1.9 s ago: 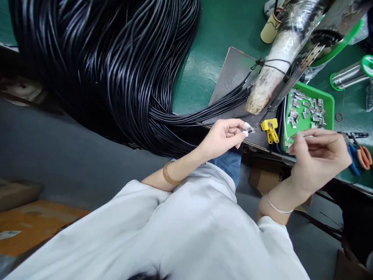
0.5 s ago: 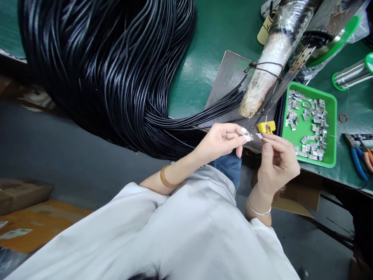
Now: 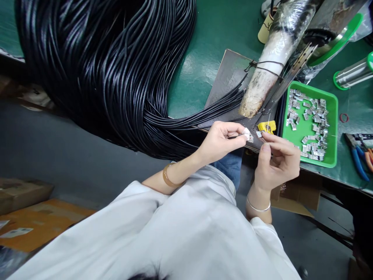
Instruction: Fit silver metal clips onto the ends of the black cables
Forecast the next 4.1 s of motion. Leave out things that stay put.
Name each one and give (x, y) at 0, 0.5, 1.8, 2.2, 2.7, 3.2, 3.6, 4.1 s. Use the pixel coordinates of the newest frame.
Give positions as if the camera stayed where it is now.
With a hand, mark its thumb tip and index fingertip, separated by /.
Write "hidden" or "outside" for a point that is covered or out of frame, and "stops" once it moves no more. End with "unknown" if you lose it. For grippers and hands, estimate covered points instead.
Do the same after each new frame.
thin solder wire: (268, 123) (267, 122) (268, 119) (267, 119) (277, 128) hidden hidden hidden
left hand: (251, 138)/(249, 142) (250, 134)/(249, 137) (250, 131)/(250, 134) (249, 132)/(250, 136) (249, 134)/(249, 137) (251, 131)/(250, 135) (250, 132)/(248, 135) (249, 139)/(246, 145)
right hand: (260, 146)/(266, 144) (250, 145)/(255, 145) (255, 136)/(258, 136) (257, 140)/(261, 138) (273, 141)/(276, 141) (255, 137)/(258, 136) (255, 140)/(259, 141) (271, 138)/(275, 137)

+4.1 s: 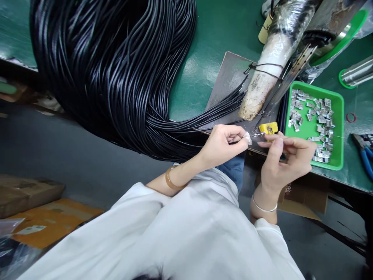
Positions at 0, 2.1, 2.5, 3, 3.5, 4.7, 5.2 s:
black cable: (234, 142) (240, 154) hidden hidden hidden hidden hidden
black cable: hidden hidden (237, 125) (238, 137) (240, 135) (224, 133) (223, 133)
silver metal clip: (258, 135) (254, 155) hidden hidden hidden hidden hidden
thin solder wire: hidden (303, 112) (294, 109) (311, 124) (290, 121) (290, 140) (290, 140)
left hand: (250, 141)/(247, 147) (242, 149)/(239, 150) (230, 127)/(230, 127) (246, 143)/(248, 143) (251, 139)/(248, 136) (228, 137)/(227, 136) (225, 138)/(225, 137)
right hand: (273, 140)/(276, 139) (320, 143)/(325, 140) (296, 128)/(299, 128) (305, 135)/(311, 137) (293, 132)/(299, 138) unknown

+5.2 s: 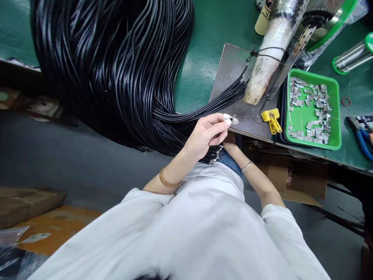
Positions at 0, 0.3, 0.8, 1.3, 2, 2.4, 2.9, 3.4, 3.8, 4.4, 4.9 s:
black cable: (230, 120) (228, 120) (253, 127) (246, 125) (243, 131) (240, 134) (246, 137) (246, 127) (240, 135) (241, 134) (245, 127)
silver metal clip: hidden hidden (282, 152) (290, 123) (262, 123) (267, 123) (255, 126) (259, 123) (258, 121) (258, 121) (268, 121)
thin solder wire: (290, 117) (290, 117) (290, 117) (290, 117) (272, 109) (273, 106) (267, 111) (267, 108) (270, 107) (267, 108) (273, 106)
left hand: (232, 124)/(230, 124) (232, 125)/(230, 126) (262, 132)/(258, 133) (261, 127)/(253, 129) (259, 133)/(257, 134) (261, 133)/(258, 138) (251, 137)/(247, 143) (262, 129)/(251, 133) (257, 133)/(252, 136) (256, 133)/(252, 136) (258, 128)/(254, 131)

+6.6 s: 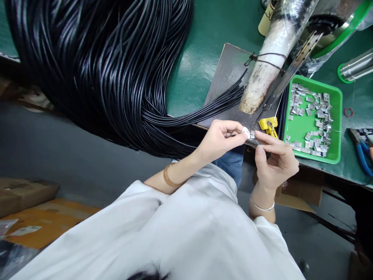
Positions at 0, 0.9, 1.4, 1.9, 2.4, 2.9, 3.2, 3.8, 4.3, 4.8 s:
black cable: (233, 135) (237, 127) (238, 127) (236, 133) (232, 137) (235, 131) (235, 128) (232, 137) (237, 133) (234, 131)
silver metal clip: (253, 135) (260, 125) (260, 126) (255, 130) (251, 134) (257, 126) (260, 122) (261, 132) (254, 135) (257, 128)
left hand: (253, 138)/(248, 140) (253, 125)/(253, 128) (252, 127)/(253, 130) (250, 133)/(247, 135) (252, 136)/(249, 138) (248, 131)/(253, 131) (248, 127)/(253, 128) (247, 136)/(247, 141) (256, 138)/(249, 140) (250, 127)/(247, 134)
right hand: (255, 147)/(259, 149) (254, 135)/(255, 134) (255, 134)/(256, 132) (256, 137)/(258, 134) (253, 144)/(257, 145) (254, 135)/(256, 133) (256, 132)/(257, 128) (268, 136)/(274, 135) (258, 139)/(262, 138) (259, 136)/(266, 134)

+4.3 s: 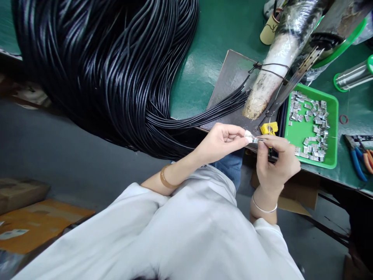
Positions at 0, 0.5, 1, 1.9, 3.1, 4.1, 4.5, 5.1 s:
black cable: (240, 138) (237, 135) (238, 132) (211, 152) hidden hidden hidden hidden
black cable: hidden hidden hidden hidden (220, 182) (226, 214) (243, 140) (237, 143)
silver metal clip: (256, 140) (259, 133) (261, 129) hidden hidden hidden hidden hidden
silver metal clip: hidden hidden hidden hidden hidden (293, 139) (291, 145) (255, 138)
thin solder wire: (270, 124) (272, 122) (283, 120) (301, 116) (297, 136) (296, 124) (285, 126) (267, 124)
left hand: (259, 143)/(251, 145) (253, 131)/(249, 138) (255, 130)/(253, 135) (222, 154)/(225, 148) (219, 189)/(219, 187) (227, 213)/(224, 225) (252, 146)/(246, 147) (254, 148)/(255, 147)
right hand: (260, 144)/(264, 142) (261, 140)/(267, 139) (257, 139)/(260, 139) (326, 161)/(323, 159) (299, 141)/(305, 144) (302, 135)/(302, 138) (291, 147)/(295, 150) (256, 145)/(257, 143)

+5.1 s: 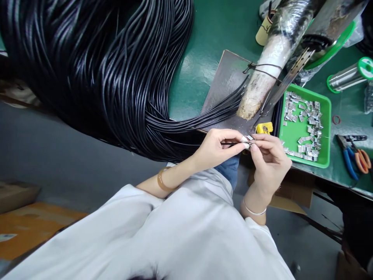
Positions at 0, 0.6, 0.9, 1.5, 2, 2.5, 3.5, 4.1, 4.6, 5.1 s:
black cable: (232, 143) (240, 147) (242, 145) (237, 141) (234, 140) (233, 135) (236, 130) (235, 130) (233, 134) (235, 130)
silver metal clip: (249, 138) (248, 141) (250, 139) (249, 136) (254, 139) (254, 136) (257, 128) (257, 129) (255, 133) (254, 130)
left hand: (248, 148)/(249, 146) (246, 146)/(244, 149) (246, 147)/(247, 148) (253, 147)/(245, 148) (249, 145)/(244, 145) (248, 137)/(247, 140) (252, 131)/(250, 133) (250, 131)/(250, 132) (249, 135)/(248, 139) (248, 132)/(247, 136)
right hand: (251, 145)/(252, 143) (252, 150)/(248, 146) (253, 147)/(252, 145) (253, 144)/(253, 143) (255, 149)/(259, 149) (253, 145)/(258, 146) (253, 139)/(256, 140) (253, 139)/(253, 139) (252, 141)/(258, 140) (251, 138)/(253, 136)

